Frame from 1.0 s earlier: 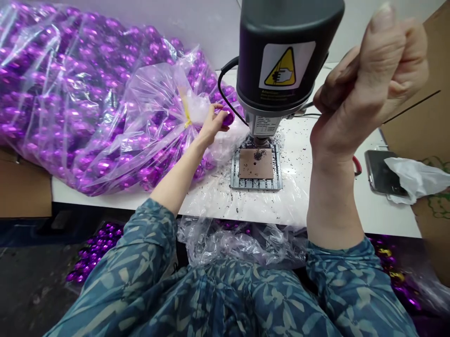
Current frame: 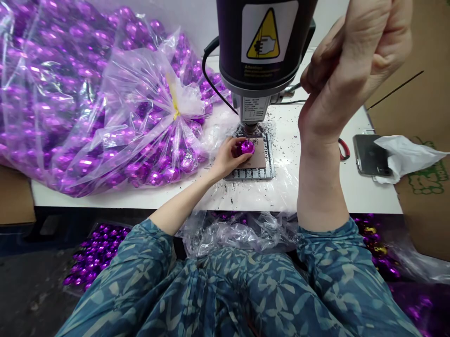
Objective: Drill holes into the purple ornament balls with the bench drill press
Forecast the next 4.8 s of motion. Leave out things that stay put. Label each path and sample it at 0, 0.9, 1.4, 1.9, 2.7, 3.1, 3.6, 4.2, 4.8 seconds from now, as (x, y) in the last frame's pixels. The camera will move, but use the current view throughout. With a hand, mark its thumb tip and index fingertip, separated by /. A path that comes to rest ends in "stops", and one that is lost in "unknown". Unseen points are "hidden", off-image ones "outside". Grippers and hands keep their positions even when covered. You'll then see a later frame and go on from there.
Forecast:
drill press feed lever: (297, 87) (292, 98) (293, 101) (295, 88) (295, 86) (295, 87) (294, 87) (296, 90) (295, 93)
shiny purple ornament ball: hidden hidden hidden hidden hidden (201, 127) (229, 145) (243, 144) (249, 148)
left hand: (249, 154)/(245, 140) (253, 155)/(246, 143) (254, 155)/(246, 142) (252, 157)/(243, 146) (209, 134)/(216, 132) (207, 133)/(206, 126) (220, 138)/(228, 135) (245, 145)/(236, 138) (252, 159)/(246, 141)
right hand: outside/(330, 32) (343, 77)/(309, 114) (319, 106)/(314, 131) outside/(332, 63) outside/(342, 48) outside/(337, 53) outside/(335, 55) outside/(328, 47) (360, 26)/(317, 75)

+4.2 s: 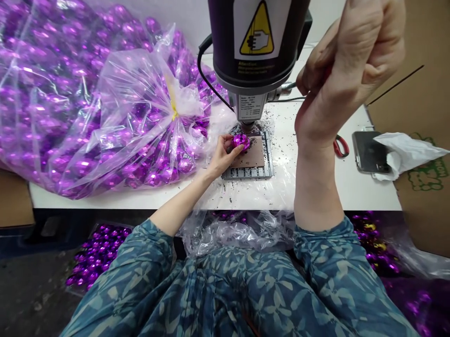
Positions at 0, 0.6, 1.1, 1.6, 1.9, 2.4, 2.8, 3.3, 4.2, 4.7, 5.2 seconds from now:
drill press feed lever: (292, 86) (291, 89) (289, 96) (289, 98) (294, 82) (293, 80) (293, 81) (292, 83) (293, 85) (292, 87) (289, 95)
shiny purple ornament ball: (241, 142) (247, 147) (247, 147) (248, 147) (240, 159) hidden hidden hidden hidden hidden hidden
shiny purple ornament ball: hidden hidden hidden hidden hidden hidden (202, 126) (231, 146) (240, 144) (247, 147) (248, 147)
left hand: (243, 144)/(234, 137) (251, 157)/(245, 139) (251, 157)/(245, 140) (251, 157)/(245, 141) (249, 169)/(241, 154) (220, 173)/(227, 169) (208, 134)/(205, 124) (224, 133)/(236, 141) (242, 148)/(233, 139) (252, 157)/(244, 140) (251, 156)/(245, 141)
right hand: outside/(325, 40) (358, 17)/(314, 70) (324, 89)/(312, 122) (322, 92)/(308, 127) outside/(339, 19) outside/(340, 20) outside/(336, 27) outside/(324, 22) outside/(329, 9) outside/(323, 35) (334, 81)/(316, 120)

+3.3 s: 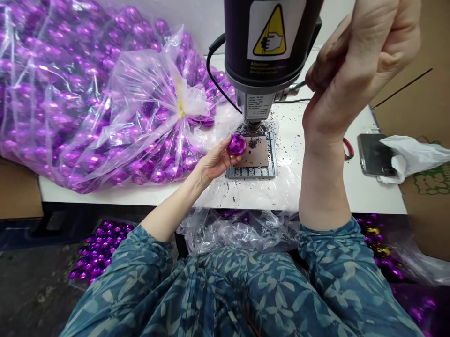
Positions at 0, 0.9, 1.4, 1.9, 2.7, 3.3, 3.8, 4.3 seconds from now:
drill press feed lever: (302, 84) (302, 86) (302, 87) (298, 96) (300, 86) stops
shiny purple ornament ball: (236, 145) (245, 144) (252, 147) (252, 147) (248, 150) hidden hidden hidden
left hand: (229, 133)/(241, 141) (247, 148)/(238, 139) (256, 157)/(249, 140) (256, 156)/(249, 141) (254, 157)/(243, 145) (228, 195)/(236, 196) (217, 123)/(211, 113) (207, 112)/(220, 117)
right hand: outside/(335, 26) outside/(340, 14) (373, 0)/(334, 38) (345, 82)/(323, 121) outside/(340, 61) outside/(351, 43) outside/(344, 45) outside/(342, 44)

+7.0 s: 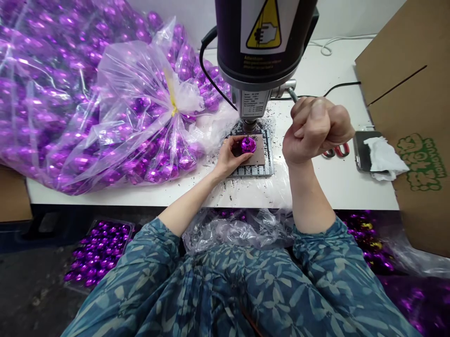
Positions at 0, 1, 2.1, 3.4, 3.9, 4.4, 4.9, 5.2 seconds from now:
drill press feed lever: (294, 96) (297, 76) (298, 77) (299, 80) (296, 87) (295, 94) (293, 100) (299, 84)
shiny purple ornament ball: hidden hidden (223, 126) (248, 144) (248, 145) (249, 145) (248, 145) (246, 147)
left hand: (254, 154)/(243, 138) (222, 203)/(234, 204) (218, 116)/(221, 118) (253, 152)/(244, 137) (254, 153)/(245, 138) (254, 153)/(245, 138) (254, 153)/(244, 138) (254, 152)/(240, 142)
right hand: (315, 109)/(308, 132) outside/(343, 7) outside/(339, 11) outside/(330, 15) (372, 25)/(318, 85) (335, 88)/(314, 125) (315, 114)/(303, 137) unknown

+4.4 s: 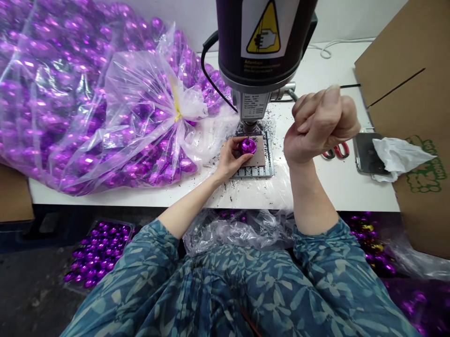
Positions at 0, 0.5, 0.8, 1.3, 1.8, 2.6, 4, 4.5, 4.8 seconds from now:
drill press feed lever: (294, 96) (292, 102) (298, 87) (295, 83) (294, 81) (296, 79) (298, 85) (298, 85) (295, 90)
shiny purple ornament ball: (249, 146) (248, 146) (246, 148) (224, 216) hidden hidden hidden hidden hidden
left hand: (254, 154)/(245, 140) (255, 154)/(245, 140) (254, 153)/(241, 143) (224, 229)/(232, 219) (202, 134)/(211, 133) (195, 121)/(190, 102) (245, 148)/(238, 138) (253, 154)/(245, 140) (253, 154)/(244, 140)
right hand: (333, 91)/(313, 127) (314, 116)/(302, 139) outside/(331, 69) outside/(341, 62) outside/(342, 46) outside/(338, 52) outside/(331, 50) outside/(331, 52) (374, 33)/(315, 79)

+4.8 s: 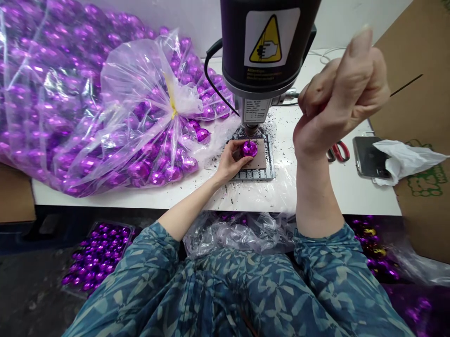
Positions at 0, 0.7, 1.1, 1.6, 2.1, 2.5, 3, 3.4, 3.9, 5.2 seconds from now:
drill press feed lever: (295, 95) (294, 101) (295, 98) (296, 92) (298, 87) (297, 89) (297, 92) (299, 92) (298, 92) (293, 104)
shiny purple ornament ball: (250, 149) (250, 149) (250, 148) (233, 224) hidden hidden hidden hidden hidden hidden
shiny purple ornament ball: (202, 135) (202, 135) (202, 135) (202, 135) (203, 136) (204, 122) (234, 143) (242, 144) (248, 148) (249, 150)
left hand: (254, 157)/(246, 143) (254, 157)/(246, 143) (254, 157)/(246, 143) (235, 236)/(241, 224) (202, 133)/(208, 128) (210, 131)/(205, 114) (235, 143)/(230, 134) (245, 151)/(237, 138) (253, 156)/(245, 142) (255, 158)/(246, 143)
right hand: (370, 45)/(315, 85) (327, 102)/(313, 134) (341, 83)/(308, 125) unknown

